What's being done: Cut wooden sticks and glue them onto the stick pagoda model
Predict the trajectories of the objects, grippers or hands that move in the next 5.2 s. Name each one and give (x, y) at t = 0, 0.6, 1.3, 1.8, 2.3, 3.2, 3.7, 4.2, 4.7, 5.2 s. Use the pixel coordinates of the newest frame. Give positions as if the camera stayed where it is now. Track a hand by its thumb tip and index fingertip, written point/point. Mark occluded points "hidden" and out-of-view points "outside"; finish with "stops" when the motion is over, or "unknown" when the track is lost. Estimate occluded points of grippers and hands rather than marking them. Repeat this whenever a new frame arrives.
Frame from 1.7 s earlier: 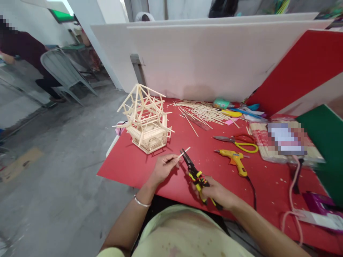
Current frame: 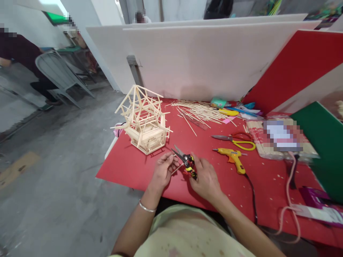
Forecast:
black and yellow snips: (188, 163) (202, 163) (202, 172) stops
yellow hot glue gun: (233, 156) (233, 156) (232, 155) (217, 139) (183, 124) (171, 122) stops
short wooden stick piece: (173, 156) (172, 155) (169, 157) (167, 153) (160, 152) (157, 141) (157, 140) (158, 140) (159, 154) (161, 151)
left hand: (174, 156)/(173, 156) (171, 155)/(169, 157) (168, 152)/(167, 155) (167, 154)/(166, 149) (158, 153)/(163, 151) (156, 142)/(160, 143) (156, 141)/(159, 142) (157, 143)/(161, 142) (156, 147)/(159, 146) (160, 149)/(161, 148)
right hand: (192, 173)/(193, 154) (202, 169)/(209, 157) (234, 164)/(240, 161) (215, 155)/(217, 153) (178, 134)/(190, 132) (172, 130)/(179, 126) stops

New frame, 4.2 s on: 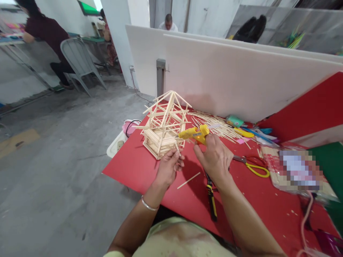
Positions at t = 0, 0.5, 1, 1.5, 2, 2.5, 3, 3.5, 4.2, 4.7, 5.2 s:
yellow hot glue gun: (197, 133) (198, 133) (196, 134) (195, 134) (195, 134) (198, 138) (203, 140) (206, 142) (202, 140) (199, 138) (198, 137)
short wooden stick piece: (178, 149) (178, 164) (179, 160) (179, 155) (178, 153) (178, 150) (178, 147) (178, 146) stops
left hand: (180, 152)/(181, 152) (179, 157)/(178, 155) (182, 160)/(180, 158) (180, 157)/(179, 156) (179, 154)/(178, 155) (180, 151)/(178, 153) (180, 146)/(180, 149) stops
right hand: (199, 143)/(204, 141) (200, 143)/(205, 140) (199, 142)/(204, 139) (199, 142)/(204, 139) (199, 143)/(204, 141) (202, 146)/(206, 144) (203, 149)/(211, 148) (204, 150)/(214, 150) (202, 148)/(210, 147) (199, 146)/(207, 145) (197, 145)/(205, 143)

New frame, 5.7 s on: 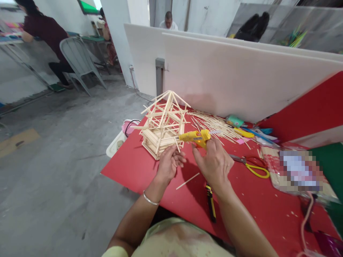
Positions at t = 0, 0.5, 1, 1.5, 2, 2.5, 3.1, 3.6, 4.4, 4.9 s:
yellow hot glue gun: (197, 137) (196, 137) (196, 137) (196, 137) (196, 137) (197, 137) (243, 163) (246, 175) (245, 178) (240, 179)
long wooden stick: (188, 181) (188, 181) (188, 181) (188, 181) (188, 181) (188, 181) (188, 181) (192, 180) (192, 173) (187, 168)
left hand: (177, 146)/(179, 149) (177, 146)/(181, 150) (177, 147)/(182, 150) (177, 146)/(182, 150) (177, 146)/(181, 149) (177, 147)/(181, 150) (177, 152)/(182, 154) (192, 179)/(189, 180) (192, 181)/(191, 182) (192, 176)/(189, 175)
right hand: (197, 145)/(205, 144) (196, 145)/(204, 143) (196, 145)/(204, 143) (197, 145)/(204, 142) (197, 145)/(204, 142) (197, 145)/(205, 143) (231, 170)/(248, 181) (237, 183)/(247, 186) (235, 185)/(235, 175) (241, 167)/(240, 162)

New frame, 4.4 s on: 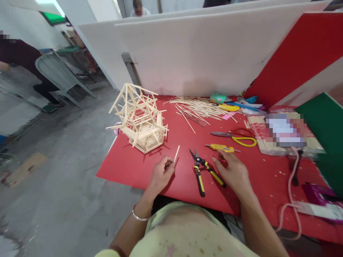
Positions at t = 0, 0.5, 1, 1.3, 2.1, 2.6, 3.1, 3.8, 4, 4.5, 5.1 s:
black and yellow snips: (202, 166) (202, 166) (202, 166) (202, 166) (203, 159) (195, 161) (190, 163) (188, 165) stops
long wooden stick: (176, 157) (170, 154) (166, 153) (168, 156) (154, 147) (155, 148) (166, 158) (164, 160) (166, 162) (153, 147) (156, 146)
left hand: (174, 164)/(174, 165) (172, 159)/(171, 159) (167, 157)/(166, 159) (168, 160)/(167, 162) (154, 147)/(154, 150) (155, 147)/(155, 150) (161, 161)/(164, 165) (158, 164)/(161, 167) (160, 167)/(162, 170) (153, 149)/(154, 150) (156, 145)/(156, 148)
right hand: (216, 159)/(217, 150) (222, 141)/(222, 137) (226, 162)/(235, 165) (202, 174)/(208, 160) (215, 163)/(192, 163) (205, 172)/(188, 168) (199, 179)/(188, 153) (195, 179)/(184, 156) (193, 178)/(183, 158) (193, 175)/(186, 156) (192, 176)/(186, 157)

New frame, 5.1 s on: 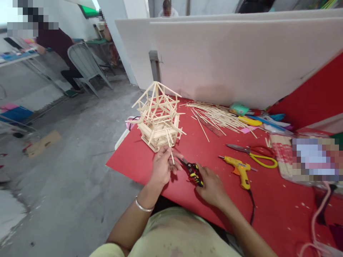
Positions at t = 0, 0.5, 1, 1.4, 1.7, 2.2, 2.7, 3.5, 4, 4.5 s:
long wooden stick: (171, 148) (172, 148) (172, 148) (172, 147) (171, 147) (169, 143) (166, 141) (170, 143) stops
right hand: (201, 186)/(197, 164) (202, 186)/(197, 164) (201, 186)/(197, 164) (201, 186)/(197, 164) (201, 186)/(197, 164) (201, 186)/(197, 164) (201, 186)/(197, 164) (199, 179)/(196, 159) stops

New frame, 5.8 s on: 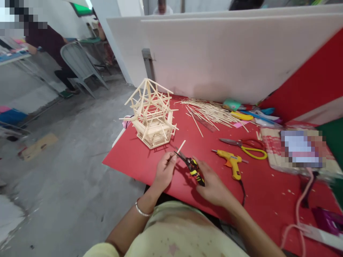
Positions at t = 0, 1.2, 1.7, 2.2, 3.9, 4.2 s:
black and yellow snips: (193, 168) (193, 171) (198, 177) (199, 179) (204, 168) (204, 168)
long wooden stick: (177, 151) (185, 157) (185, 158) (185, 157) (181, 153) (179, 154)
left hand: (177, 157)/(178, 161) (182, 160)/(180, 166) (181, 161)/(183, 164) (182, 160)/(184, 162) (181, 150)/(180, 155) (179, 151)/(179, 156)
right hand: (200, 183)/(193, 159) (199, 185)/(193, 162) (205, 198)/(190, 171) (204, 198)/(192, 180) unknown

